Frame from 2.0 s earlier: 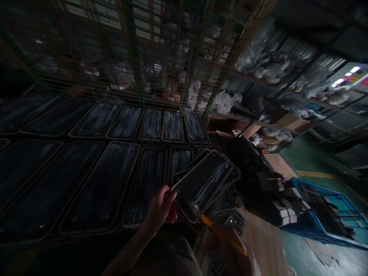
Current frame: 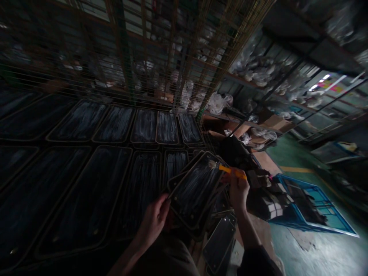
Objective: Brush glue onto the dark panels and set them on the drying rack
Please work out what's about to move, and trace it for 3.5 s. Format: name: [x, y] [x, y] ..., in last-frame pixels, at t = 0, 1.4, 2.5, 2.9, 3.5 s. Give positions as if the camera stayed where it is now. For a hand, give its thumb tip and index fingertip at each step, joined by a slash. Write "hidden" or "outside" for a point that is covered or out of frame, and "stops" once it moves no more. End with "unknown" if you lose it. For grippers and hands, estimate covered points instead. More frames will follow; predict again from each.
yellow-handled glue brush: [227, 169] [223, 209] [242, 172] [246, 205] [231, 199]
right hand: [232, 172]/[229, 169] [238, 214]/[233, 212] [244, 175]/[243, 171] [228, 198]/[229, 198] [216, 187]/[223, 193]

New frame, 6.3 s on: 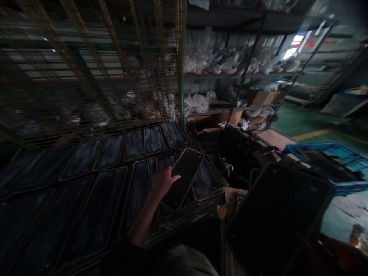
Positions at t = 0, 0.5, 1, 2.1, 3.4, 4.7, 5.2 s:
yellow-handled glue brush: hidden outside [284, 244] [288, 266] outside [254, 249] [260, 217]
dark panel with light trim: [182, 178] [232, 195] hidden [246, 230] stops
stack of dark panels: hidden [286, 274] [257, 236] [248, 201] stops
left hand: [178, 175]/[173, 172] [224, 193]/[220, 192] unknown

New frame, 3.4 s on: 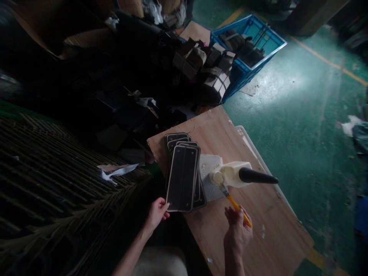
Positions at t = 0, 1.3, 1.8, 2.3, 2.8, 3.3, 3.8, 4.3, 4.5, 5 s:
yellow-handled glue brush: [235, 205] [189, 210] [190, 160] [177, 191] [188, 164] [186, 205] [191, 199] [181, 200] [191, 172] [184, 165]
right hand: [241, 210]/[241, 207] [193, 217]/[188, 214] [193, 168]/[190, 164] [181, 199]/[177, 198] [191, 169]/[189, 167] [191, 204]/[188, 204] [195, 208]/[190, 204] [186, 206]/[182, 204] [195, 179]/[192, 176] [188, 174]/[184, 172]

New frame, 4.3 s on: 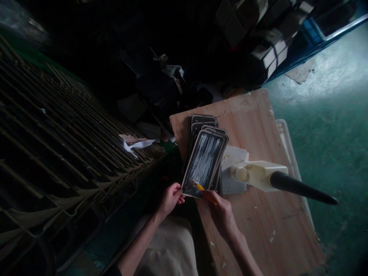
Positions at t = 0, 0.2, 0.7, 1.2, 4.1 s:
yellow-handled glue brush: [203, 191] [218, 164] [212, 155] [218, 181] [235, 153]
left hand: [183, 189]/[183, 191] [183, 189]/[182, 191] [185, 190]/[184, 185] [189, 196]/[188, 188] [186, 187]/[183, 189]
right hand: [208, 198]/[203, 195] [223, 173]/[219, 168] [215, 166]/[211, 162] [225, 188]/[221, 184] [237, 164]/[231, 156]

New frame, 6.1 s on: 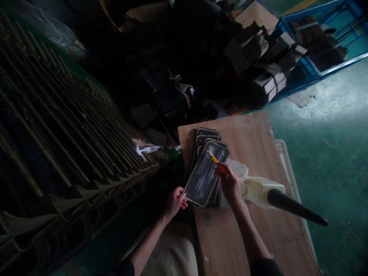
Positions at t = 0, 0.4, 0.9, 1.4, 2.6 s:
yellow-handled glue brush: [217, 162] [195, 199] [224, 166] [211, 192] [252, 239]
dark panel with light trim: [206, 172] [206, 171] [206, 173] [206, 173] [209, 182]
left hand: [186, 194]/[186, 194] [186, 193]/[186, 194] [188, 193]/[185, 194] [188, 192]/[185, 194] [193, 204]/[190, 193]
right hand: [220, 172]/[216, 168] [199, 210]/[193, 207] [228, 175]/[224, 170] [216, 204]/[209, 200] [262, 264]/[254, 245]

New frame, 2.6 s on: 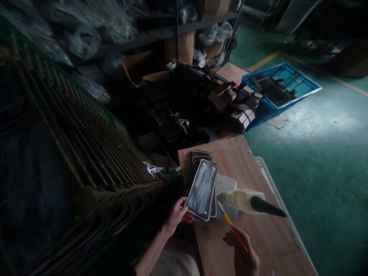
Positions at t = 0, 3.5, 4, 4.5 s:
yellow-handled glue brush: [230, 223] hidden outside outside

